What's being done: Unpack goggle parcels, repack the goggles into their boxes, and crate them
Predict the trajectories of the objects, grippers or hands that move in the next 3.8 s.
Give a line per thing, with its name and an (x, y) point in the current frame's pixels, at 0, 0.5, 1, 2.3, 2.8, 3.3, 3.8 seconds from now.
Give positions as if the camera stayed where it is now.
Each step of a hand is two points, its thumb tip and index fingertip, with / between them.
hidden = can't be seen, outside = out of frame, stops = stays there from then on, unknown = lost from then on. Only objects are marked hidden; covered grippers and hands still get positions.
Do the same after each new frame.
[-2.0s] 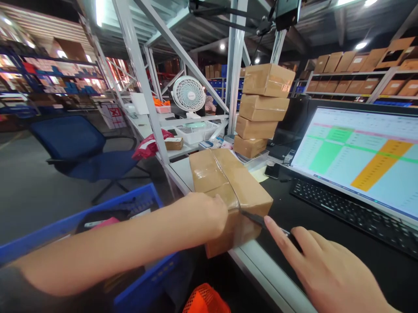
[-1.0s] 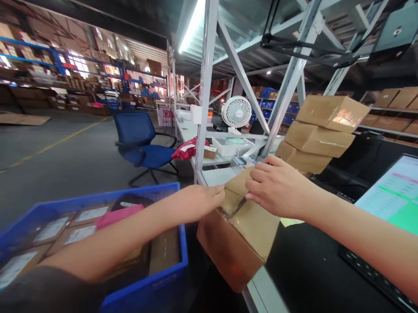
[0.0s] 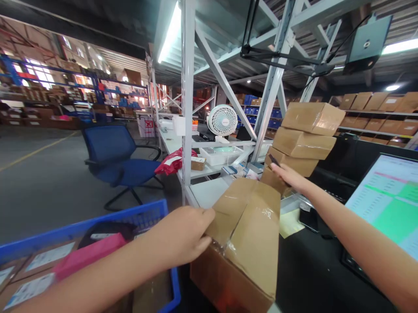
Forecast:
brown cardboard parcel box: (240, 242) (241, 243) (252, 251) (270, 267) (271, 269) (272, 267) (273, 253)
black utility knife: (274, 162) (270, 175) (309, 225) (340, 217) (306, 235) (345, 235) (360, 233)
left hand: (205, 231)/(209, 221) (223, 206)/(208, 215) (222, 201)/(218, 201) (226, 228)/(234, 216) (230, 234)/(240, 219) (234, 223)/(242, 215) (242, 199)/(243, 196)
right hand: (269, 167)/(272, 176) (260, 182)/(271, 184) (307, 226)/(316, 234) (348, 223)/(369, 231) (314, 232)/(331, 238) (358, 237)/(379, 244) (373, 242)/(362, 267)

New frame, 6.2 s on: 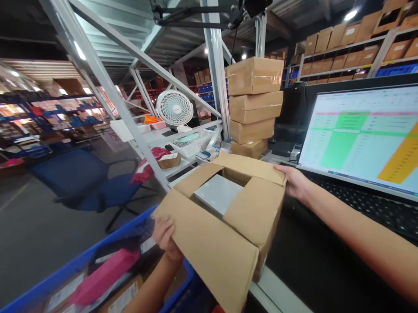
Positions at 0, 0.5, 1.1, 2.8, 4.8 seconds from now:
brown cardboard parcel box: (222, 213) (226, 206) (223, 214) (236, 214) (219, 217)
silver goggle box: (219, 193) (219, 193) (219, 193) (210, 203) (205, 214)
left hand: (173, 225)/(170, 229) (185, 222)/(177, 218) (185, 205)/(186, 181) (180, 213)/(193, 206) (213, 252)/(200, 237)
right hand: (273, 167)/(266, 168) (277, 165)/(278, 150) (273, 178)/(296, 193) (203, 228)/(217, 187) (228, 241)/(217, 192)

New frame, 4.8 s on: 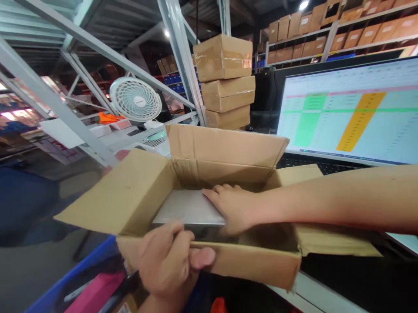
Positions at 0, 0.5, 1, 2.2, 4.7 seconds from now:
brown cardboard parcel box: (209, 213) (218, 186) (226, 162) stops
silver goggle box: (193, 213) (304, 140) (338, 229) (335, 228) hidden
right hand: (222, 234)/(203, 188) (331, 160)/(330, 113) (366, 285)/(344, 217) outside outside

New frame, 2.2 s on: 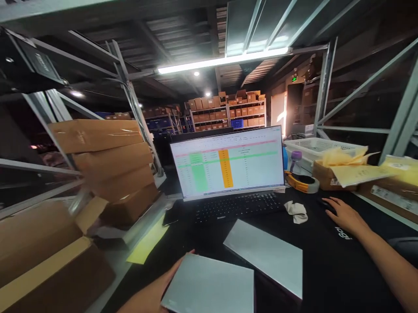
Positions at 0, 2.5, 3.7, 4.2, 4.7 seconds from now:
silver goggle box: (210, 287) hidden hidden (210, 309) outside
gray handheld barcode scanner: (404, 247) outside hidden hidden outside
right hand: (327, 206)/(323, 199) outside unknown

